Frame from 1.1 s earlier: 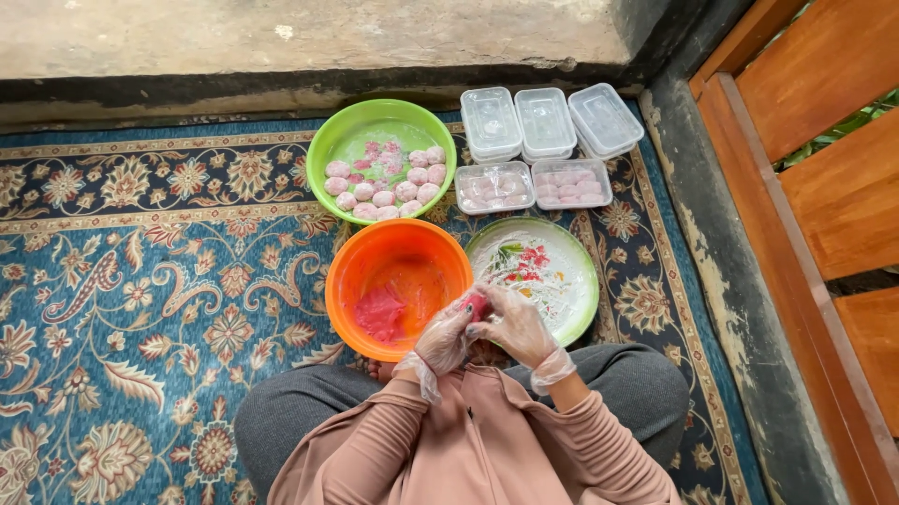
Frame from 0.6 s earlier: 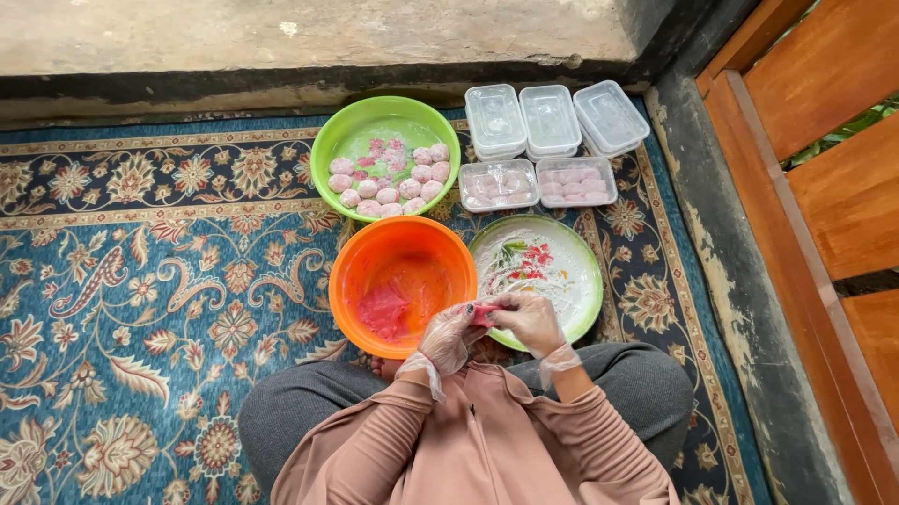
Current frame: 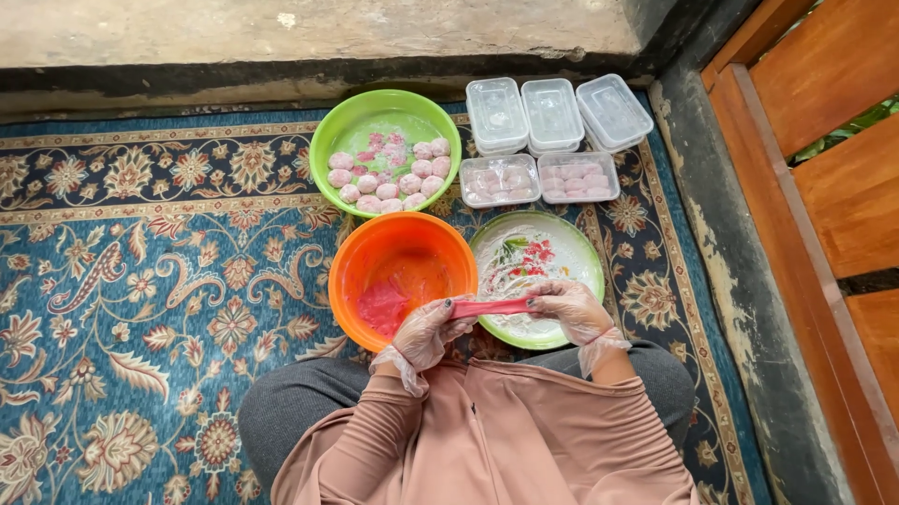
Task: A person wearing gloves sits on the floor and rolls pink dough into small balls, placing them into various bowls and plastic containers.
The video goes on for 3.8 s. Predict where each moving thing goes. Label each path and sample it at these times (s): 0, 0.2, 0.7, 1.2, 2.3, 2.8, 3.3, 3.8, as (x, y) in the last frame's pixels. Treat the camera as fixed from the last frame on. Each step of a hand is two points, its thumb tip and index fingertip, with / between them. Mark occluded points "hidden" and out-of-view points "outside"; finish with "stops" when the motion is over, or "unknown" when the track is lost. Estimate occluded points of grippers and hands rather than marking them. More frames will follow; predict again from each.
small piece of pink dough: (490, 307) (495, 299) (484, 290) (480, 290) (490, 299) (469, 297) (482, 305) (486, 307)
left hand: (456, 299)/(467, 297) (457, 297)/(467, 295) (478, 281)/(491, 278) (477, 290)/(479, 281) (455, 299)/(461, 291) (476, 289)/(480, 281) (476, 297)/(481, 291) (458, 301)/(464, 298)
right hand: (528, 303)/(527, 291) (532, 293)/(533, 282) (487, 300)/(482, 276) (473, 303)/(477, 267) (524, 294)/(524, 282) (488, 321)/(471, 284) (476, 311)/(469, 295) (516, 301)/(514, 291)

